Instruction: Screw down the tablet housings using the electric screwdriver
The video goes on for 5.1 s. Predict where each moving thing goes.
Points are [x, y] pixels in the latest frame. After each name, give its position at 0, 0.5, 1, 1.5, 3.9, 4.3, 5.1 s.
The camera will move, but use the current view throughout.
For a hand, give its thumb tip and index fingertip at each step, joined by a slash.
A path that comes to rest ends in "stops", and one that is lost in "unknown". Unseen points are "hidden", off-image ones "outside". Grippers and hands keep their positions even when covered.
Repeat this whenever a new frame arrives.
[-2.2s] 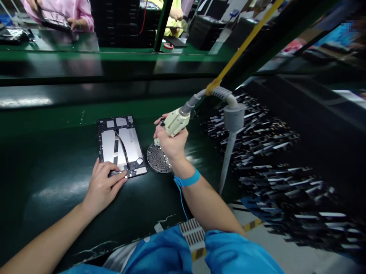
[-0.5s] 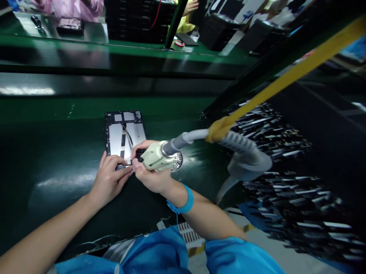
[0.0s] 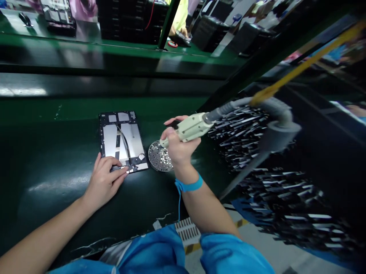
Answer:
pale green electric screwdriver: [189, 128] [187, 124] [161, 146] [145, 153] [185, 129] [184, 131] [183, 131]
open tablet housing: [122, 142] [123, 141] [117, 141] [117, 140] [94, 83] stops
right hand: [167, 128]/[174, 121] [167, 125]/[173, 119] [135, 150]/[141, 137] [120, 161]/[124, 146] [166, 129]/[170, 123] [164, 133]/[168, 126] [163, 134]/[167, 126]

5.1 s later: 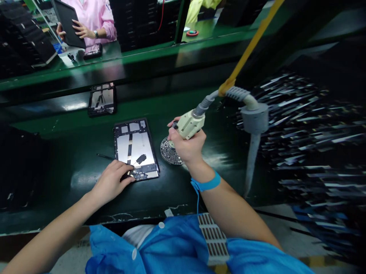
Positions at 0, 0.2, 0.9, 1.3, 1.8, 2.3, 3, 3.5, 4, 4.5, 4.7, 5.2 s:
pale green electric screwdriver: [189, 124] [189, 124] [189, 124] [189, 124] [189, 125] [189, 124] [187, 119] [175, 128] [157, 138] [182, 124] [185, 116] [185, 117]
open tablet housing: [136, 149] [135, 150] [135, 150] [136, 150] [135, 149] [134, 136] [133, 134] [129, 134] [126, 133] [130, 133] stops
left hand: [133, 177]/[134, 170] [133, 176]/[134, 170] [141, 187]/[136, 181] [134, 183]/[140, 181] [136, 182]/[141, 177] [138, 163]/[140, 160] stops
right hand: [170, 128]/[173, 121] [170, 128]/[173, 121] [170, 129]/[173, 122] [169, 129]/[172, 123] [170, 129]/[173, 122] [169, 128]/[173, 120] [168, 122]/[173, 115] [154, 131]/[157, 123] [137, 144]/[140, 134] [157, 129]/[161, 121] [167, 118]/[173, 113] [166, 120]/[172, 115]

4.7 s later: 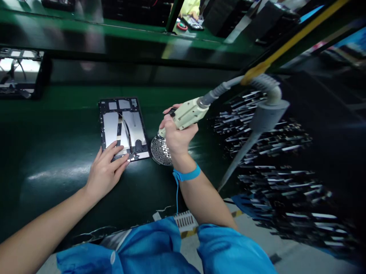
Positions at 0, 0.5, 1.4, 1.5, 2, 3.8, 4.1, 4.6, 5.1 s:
pale green electric screwdriver: [187, 114] [185, 115] [150, 140] [149, 142] [170, 135] [198, 122] [200, 127] [193, 128] [190, 128]
open tablet housing: [123, 129] [124, 129] [111, 129] [111, 129] [119, 120] [70, 66] stops
left hand: [126, 162]/[128, 157] [125, 162]/[129, 157] [128, 164]/[130, 152] [127, 164]/[130, 152] [123, 148]/[126, 141] unknown
right hand: [167, 114]/[173, 109] [163, 115]/[170, 110] [122, 147]/[129, 130] [123, 149]/[127, 133] [138, 139]/[145, 126] [170, 120]/[175, 117] [171, 124]/[174, 120] [169, 128]/[173, 121] [167, 130]/[172, 122]

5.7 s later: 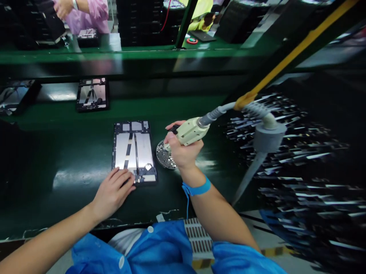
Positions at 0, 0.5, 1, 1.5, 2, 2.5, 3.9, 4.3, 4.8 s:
pale green electric screwdriver: [190, 132] [183, 125] [185, 125] [164, 148] [157, 151] [161, 151] [156, 161] stops
open tablet housing: [133, 152] [133, 144] [132, 145] [131, 143] stops
left hand: [131, 188]/[136, 181] [132, 173]/[137, 170] [132, 173]/[137, 169] [132, 173]/[137, 170] [133, 172]/[138, 169] [132, 172]/[137, 168] [134, 180]/[138, 178] stops
right hand: [169, 133]/[173, 126] [165, 126]/[170, 120] [166, 125]/[171, 120] [141, 152]/[145, 141] [135, 156]/[138, 144] [138, 157]/[142, 145] [137, 167]/[140, 153] stops

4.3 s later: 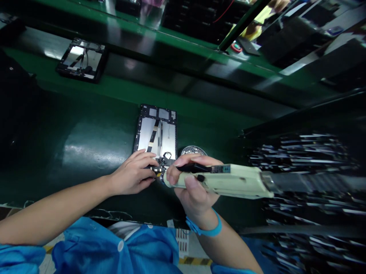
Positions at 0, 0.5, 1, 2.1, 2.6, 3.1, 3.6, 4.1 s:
pale green electric screwdriver: [226, 181] [224, 182] [233, 181] [204, 170] [245, 147] [238, 143] [230, 165] [203, 167]
open tablet housing: [156, 137] [157, 137] [157, 137] [160, 138] [163, 141] [164, 141] [161, 138] [160, 137]
left hand: [152, 178]/[156, 178] [152, 178]/[156, 179] [153, 179]/[159, 173] [148, 172]/[155, 169] [151, 173]/[158, 172] [150, 173]/[158, 171] [152, 172]/[160, 164] [153, 172]/[161, 166]
right hand: [186, 176]/[197, 162] [184, 177]/[195, 162] [191, 171]/[203, 159] [173, 165]/[185, 154] [218, 137]/[228, 133] [213, 135]/[222, 131] [193, 155]/[205, 146] [169, 161]/[179, 149]

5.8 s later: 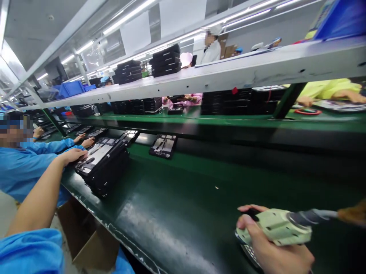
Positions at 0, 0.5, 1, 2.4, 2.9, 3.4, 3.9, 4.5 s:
pale green electric screwdriver: [280, 228] [292, 233] [303, 238] [302, 244] [316, 238] [305, 233] [320, 240] [247, 234]
open tablet housing: hidden [104, 148] hidden [204, 229] [204, 209] [205, 210] [205, 207] [205, 204]

